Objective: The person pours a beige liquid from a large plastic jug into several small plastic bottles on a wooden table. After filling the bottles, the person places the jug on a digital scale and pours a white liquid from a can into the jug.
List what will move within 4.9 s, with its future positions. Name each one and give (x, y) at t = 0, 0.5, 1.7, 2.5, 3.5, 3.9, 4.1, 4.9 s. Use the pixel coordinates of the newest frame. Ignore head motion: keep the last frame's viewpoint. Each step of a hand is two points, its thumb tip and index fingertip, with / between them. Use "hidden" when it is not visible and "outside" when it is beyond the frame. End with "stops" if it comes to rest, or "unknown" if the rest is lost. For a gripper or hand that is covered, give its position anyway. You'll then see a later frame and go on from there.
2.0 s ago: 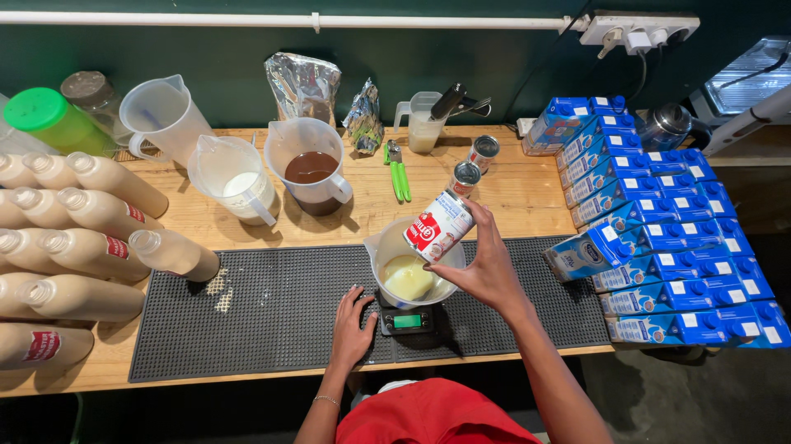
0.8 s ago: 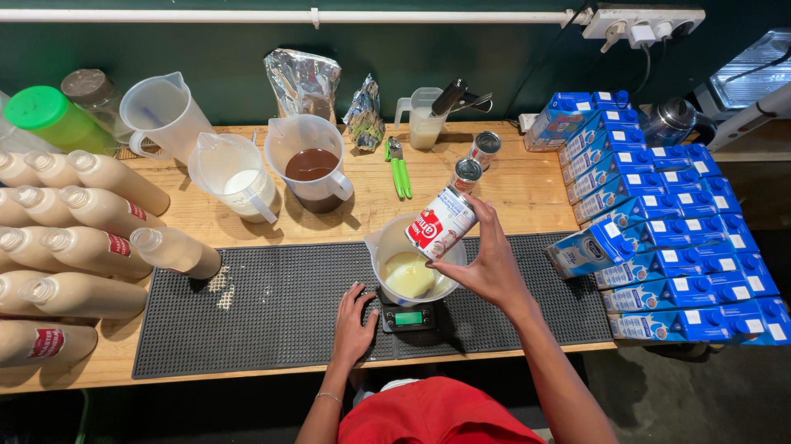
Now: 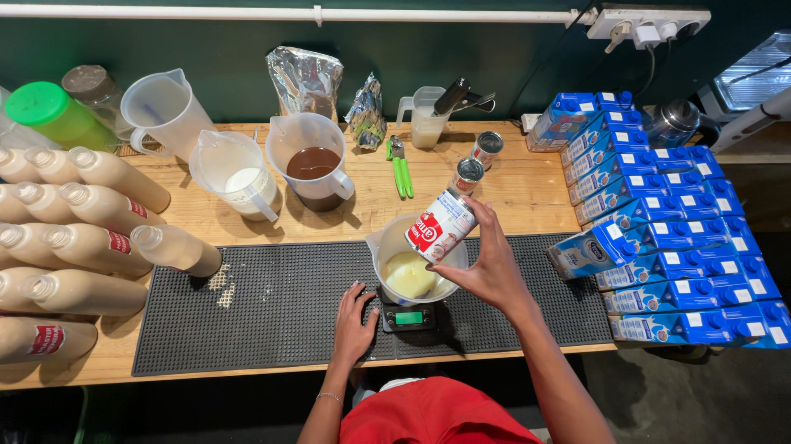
right hand: (432, 269)/(466, 199) (434, 270)/(465, 201) (430, 277)/(448, 203) (431, 280)/(447, 206) (432, 280)/(449, 206) (434, 280)/(454, 205) stops

